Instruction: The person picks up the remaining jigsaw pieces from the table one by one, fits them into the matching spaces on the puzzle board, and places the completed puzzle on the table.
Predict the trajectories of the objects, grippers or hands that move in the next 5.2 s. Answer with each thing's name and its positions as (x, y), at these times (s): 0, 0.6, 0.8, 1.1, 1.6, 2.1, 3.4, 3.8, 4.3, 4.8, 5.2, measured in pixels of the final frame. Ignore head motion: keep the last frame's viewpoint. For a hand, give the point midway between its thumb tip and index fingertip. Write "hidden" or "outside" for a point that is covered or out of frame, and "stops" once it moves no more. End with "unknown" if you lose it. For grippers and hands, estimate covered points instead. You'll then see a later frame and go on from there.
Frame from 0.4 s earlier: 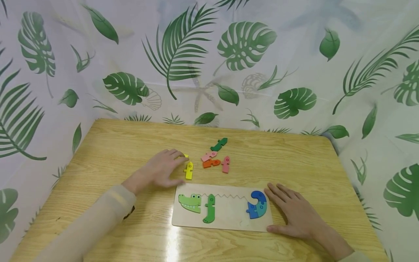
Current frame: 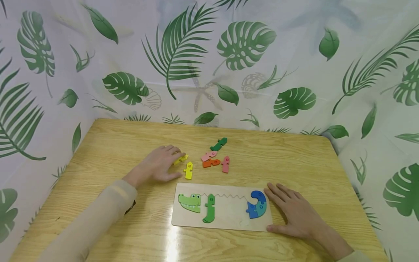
yellow puzzle piece: (181, 159) (181, 159) (181, 159) (179, 159) (176, 159) stops
left hand: (193, 161) (195, 161) (195, 160) (194, 159) (190, 158) (186, 158) (182, 162) (184, 158) stops

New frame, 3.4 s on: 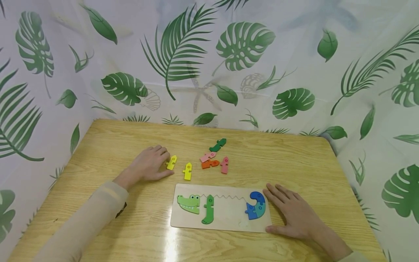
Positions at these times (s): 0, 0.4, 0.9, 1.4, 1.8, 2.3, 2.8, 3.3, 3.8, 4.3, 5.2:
yellow puzzle piece: (172, 162) (172, 162) (172, 162) (173, 162) (173, 162) (172, 163) (171, 166) (176, 169) (182, 174) (188, 179) (195, 192)
left hand: (181, 163) (184, 158) (185, 158) (185, 159) (185, 159) (184, 160) (183, 163) (187, 166) (193, 170) (198, 175) (205, 187)

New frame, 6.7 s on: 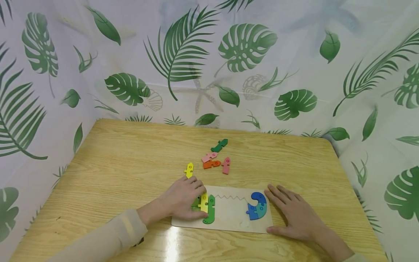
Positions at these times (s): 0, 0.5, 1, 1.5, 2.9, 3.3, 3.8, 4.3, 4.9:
left hand: (214, 197) (213, 198) (214, 198) (213, 198) (212, 194) (209, 188) (205, 180) (201, 171) (200, 166)

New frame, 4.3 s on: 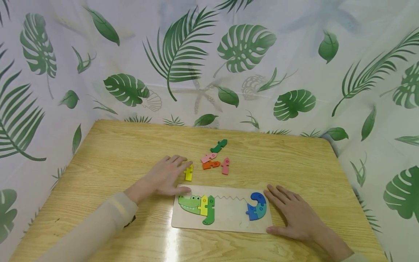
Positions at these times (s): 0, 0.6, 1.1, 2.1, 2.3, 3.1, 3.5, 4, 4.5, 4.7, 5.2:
yellow puzzle piece: (189, 172) (189, 172) (189, 172) (189, 172) (188, 172) (189, 172) (188, 173) (189, 174) (194, 175) (195, 176) (199, 179)
left hand: (200, 172) (200, 167) (199, 167) (200, 168) (200, 169) (199, 169) (198, 169) (200, 170) (203, 172) (204, 173) (208, 176)

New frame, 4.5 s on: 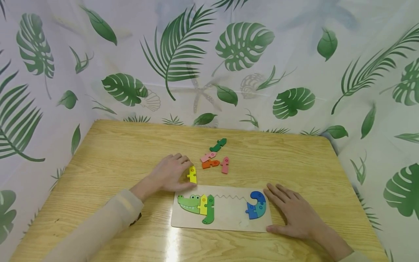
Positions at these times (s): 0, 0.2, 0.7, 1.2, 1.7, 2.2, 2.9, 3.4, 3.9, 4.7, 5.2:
yellow puzzle piece: (192, 175) (194, 175) (198, 179) (203, 184) (208, 190) (211, 195) (213, 199) (215, 201) (217, 204) stops
left hand: (202, 171) (203, 172) (207, 175) (212, 180) (217, 185) (219, 189) (221, 193) (223, 196) (224, 197) stops

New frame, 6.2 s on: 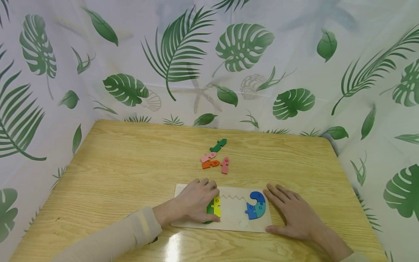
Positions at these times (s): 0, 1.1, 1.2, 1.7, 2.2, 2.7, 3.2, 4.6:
left hand: (224, 201) (216, 196) (213, 195) (202, 196) (195, 195) (193, 196) unknown

